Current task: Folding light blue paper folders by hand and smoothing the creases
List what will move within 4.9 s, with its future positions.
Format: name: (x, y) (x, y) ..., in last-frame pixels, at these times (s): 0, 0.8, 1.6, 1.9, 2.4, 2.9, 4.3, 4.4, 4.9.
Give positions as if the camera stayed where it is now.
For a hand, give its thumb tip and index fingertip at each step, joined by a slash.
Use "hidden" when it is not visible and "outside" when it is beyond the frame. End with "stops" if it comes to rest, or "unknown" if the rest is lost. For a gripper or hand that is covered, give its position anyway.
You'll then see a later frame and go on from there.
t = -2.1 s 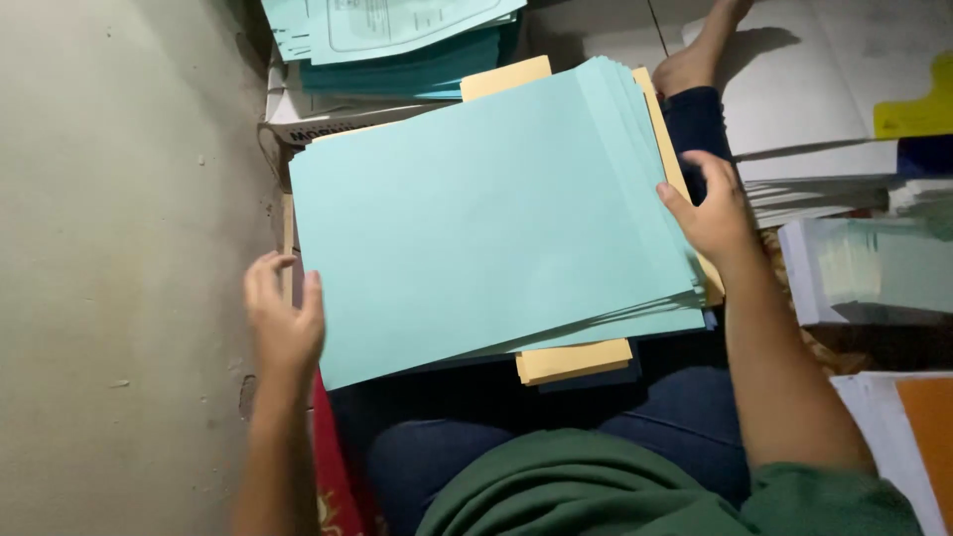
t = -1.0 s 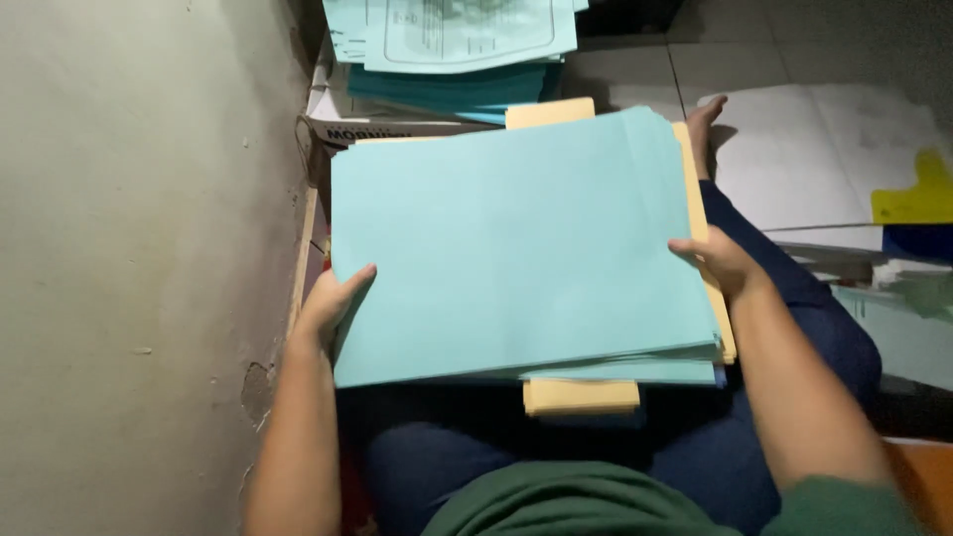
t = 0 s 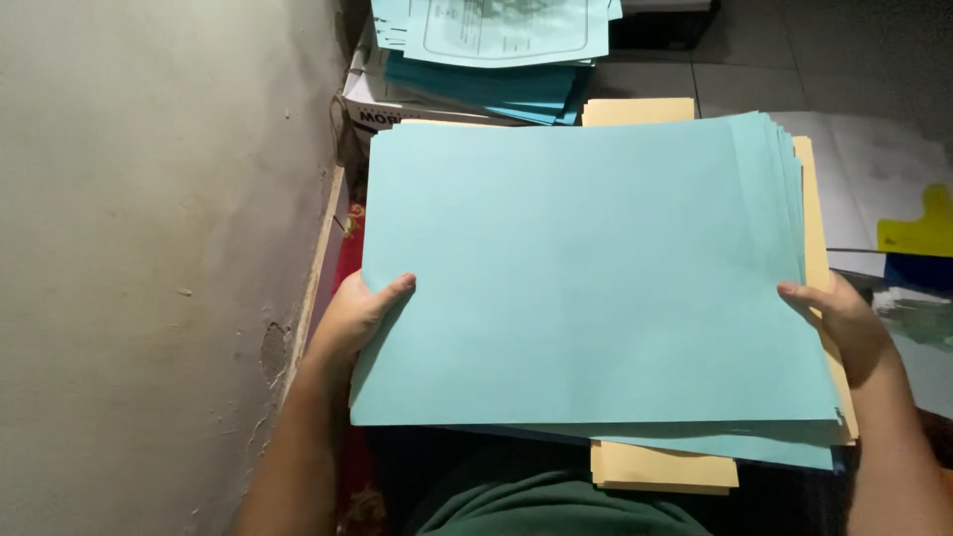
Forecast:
stack of light blue and yellow folder sheets: (593, 277) (600, 249) (571, 254) (561, 256) (564, 252) (561, 242) (528, 245) stops
light blue paper folder with printed cover: (573, 271) (582, 241) (562, 247) (549, 249) (553, 244) (547, 229) (537, 240) stops
left hand: (413, 275)/(412, 262) (443, 251)/(433, 239) (434, 251)/(425, 248) (427, 251)/(417, 244) (415, 248)/(405, 233) (414, 223)/(399, 227) (582, 397)/(567, 393) (560, 346)/(555, 335) (543, 323)/(539, 286)
right hand: (778, 281)/(776, 258) (765, 263)/(794, 256) (708, 255)/(707, 254) (708, 260)/(700, 253) (708, 246)/(735, 246) (706, 251)/(702, 240) (644, 328)/(669, 306) (650, 326)/(695, 294) (650, 322)/(703, 285)

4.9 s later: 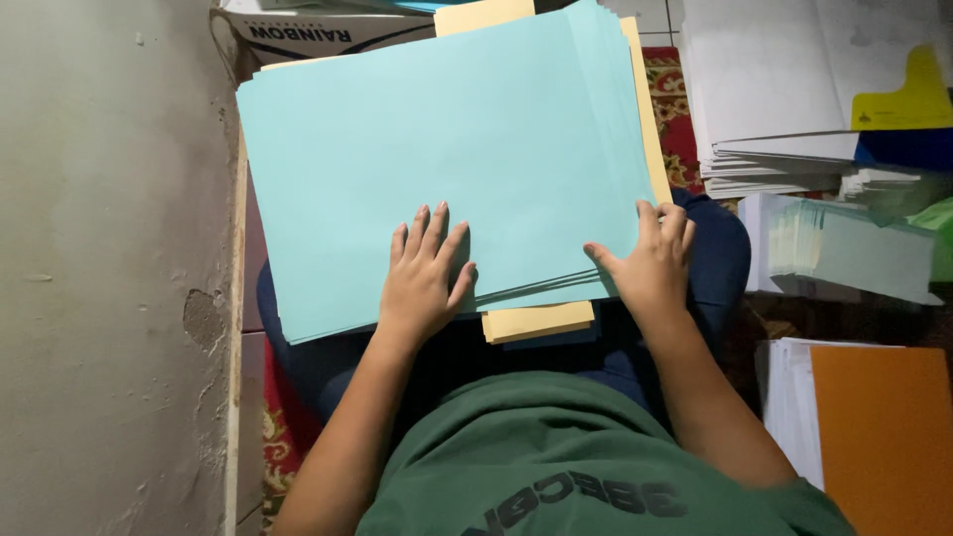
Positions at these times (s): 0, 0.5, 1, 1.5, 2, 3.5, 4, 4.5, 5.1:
light blue paper folder with printed cover: (439, 171) (437, 176) (386, 175) (387, 178) (379, 179) (384, 179) (387, 185) (385, 173) (387, 187)
left hand: (472, 265)/(464, 224) (454, 260)/(448, 225) (546, 196)/(551, 152) (540, 184)/(530, 133) (538, 184)/(530, 132) (536, 168)/(518, 120) (537, 177)/(520, 125) (531, 166)/(516, 120) (537, 179)/(513, 128)
right hand: (591, 249)/(645, 202) (629, 224)/(628, 197) (544, 256)/(545, 230) (568, 215)/(550, 165) (557, 148)/(541, 106) (543, 175)/(542, 129) (538, 135)/(537, 91) (539, 175)/(543, 126) (562, 246)/(559, 211)

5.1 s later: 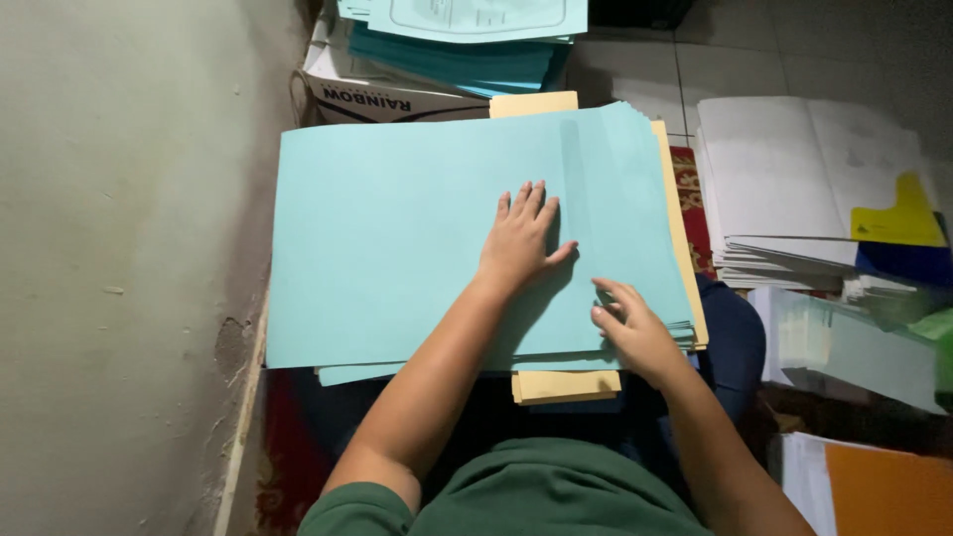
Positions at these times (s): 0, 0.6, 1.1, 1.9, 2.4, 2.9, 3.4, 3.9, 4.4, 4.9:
light blue paper folder with printed cover: (439, 238) (441, 234) (444, 228) (494, 232) (479, 239) stops
left hand: (573, 247)/(555, 199) (583, 238)/(572, 217) (591, 215)/(585, 196) (466, 228)/(459, 244) (412, 255)/(396, 220) (446, 250)/(420, 219) (552, 232)/(557, 200) (539, 220)/(541, 186) (534, 225)/(531, 184) (526, 219)/(523, 179)
right hand: (593, 311)/(591, 278) (596, 284)/(602, 258) (603, 289)/(603, 263) (528, 398)/(513, 326) (554, 290)/(560, 250) (554, 298)/(557, 255) (546, 295)/(554, 249) (543, 259)/(547, 215) (538, 230)/(540, 187) (541, 260)/(546, 218)

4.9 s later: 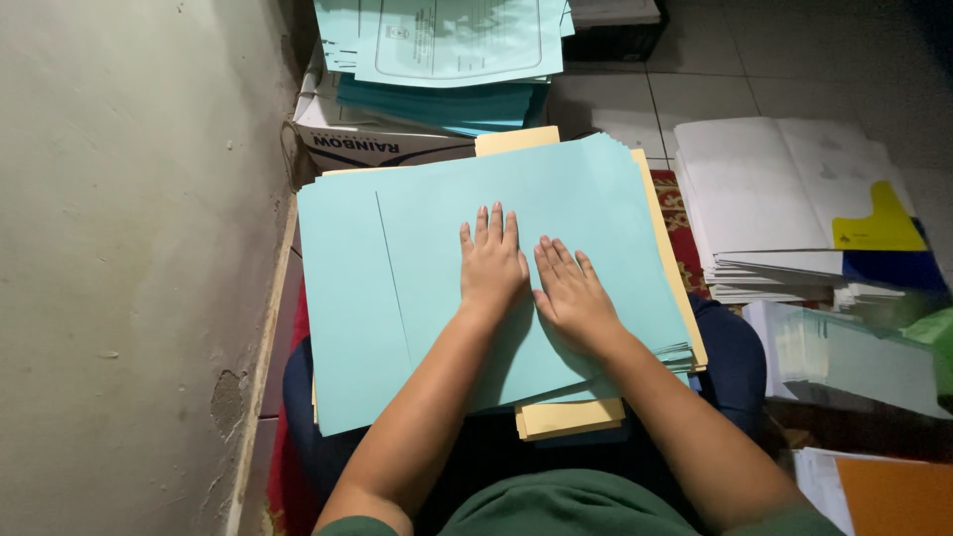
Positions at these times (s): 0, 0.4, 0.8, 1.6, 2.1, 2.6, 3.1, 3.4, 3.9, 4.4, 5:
left hand: (517, 252)/(511, 214) (511, 251)/(503, 214) (510, 250)/(501, 213) (509, 249)/(499, 213) (417, 216)/(388, 192) (450, 343)/(414, 306) (426, 200)/(381, 184) (431, 230)/(392, 208) stops
right hand: (534, 292)/(535, 250) (507, 212)/(510, 175) (507, 217)/(512, 180) (513, 240)/(519, 200) (505, 220)/(514, 184) (505, 219)/(514, 183) (507, 223)/(516, 186) (506, 223)/(515, 186) (532, 326)/(540, 281) (490, 213)/(506, 174) (502, 252)/(514, 210)

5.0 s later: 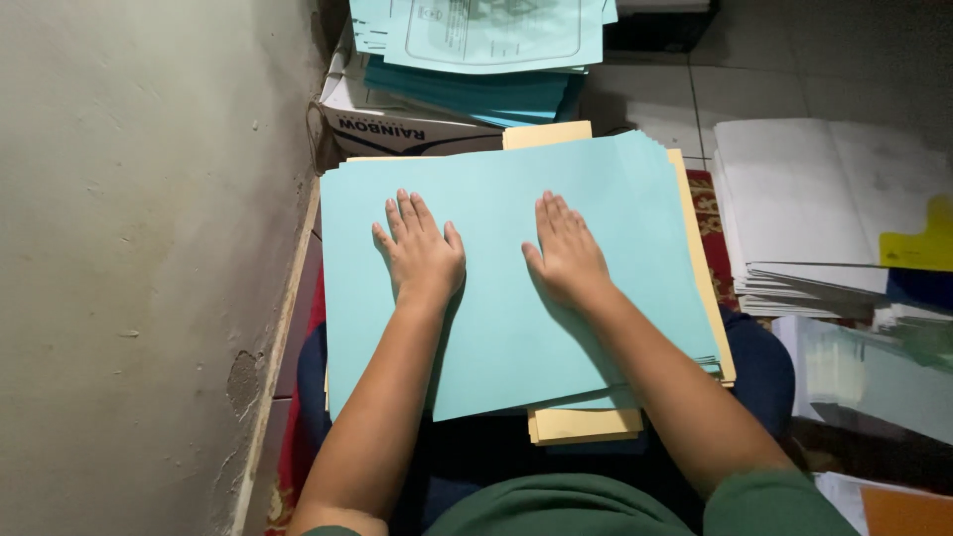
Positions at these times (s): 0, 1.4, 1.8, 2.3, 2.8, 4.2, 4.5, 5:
left hand: (450, 228)/(414, 200) (471, 233)/(455, 197) (450, 188)/(414, 161) (483, 337)/(461, 294) (475, 275)/(441, 239) (447, 207)/(424, 178) stops
right hand: (523, 250)/(539, 206) (537, 279)/(557, 235) (542, 327)/(559, 274) (520, 213)/(540, 172) (547, 317)/(564, 268) (545, 322)/(565, 269) (533, 250)/(556, 204) (526, 221)/(543, 178)

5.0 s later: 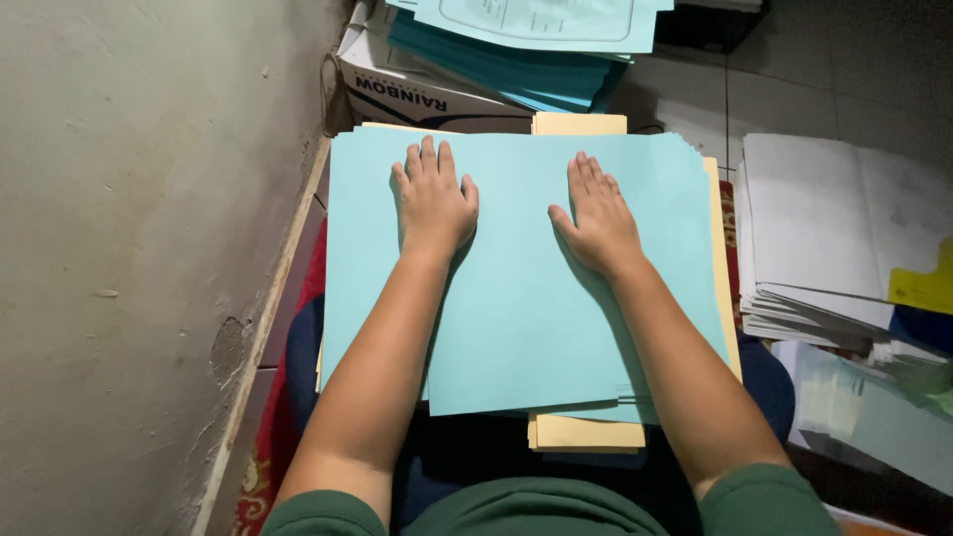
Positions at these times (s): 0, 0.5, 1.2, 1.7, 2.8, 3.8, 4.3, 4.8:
light blue paper folder with printed cover: (515, 265) (516, 268) (519, 269) (535, 277) (501, 279) outside outside outside
left hand: (467, 183)/(445, 149) (468, 189)/(451, 156) (499, 412)/(530, 356) (485, 376)/(511, 329) (492, 341)/(448, 327) (506, 329)/(514, 297) (510, 330)/(517, 299) (511, 334)/(513, 305)
right hand: (548, 212)/(572, 167) (572, 356)/(583, 303) (660, 318)/(629, 309) (637, 328)/(623, 306) (637, 379)/(623, 351) (662, 45)/(666, 34) (715, 511)/(740, 458) outside

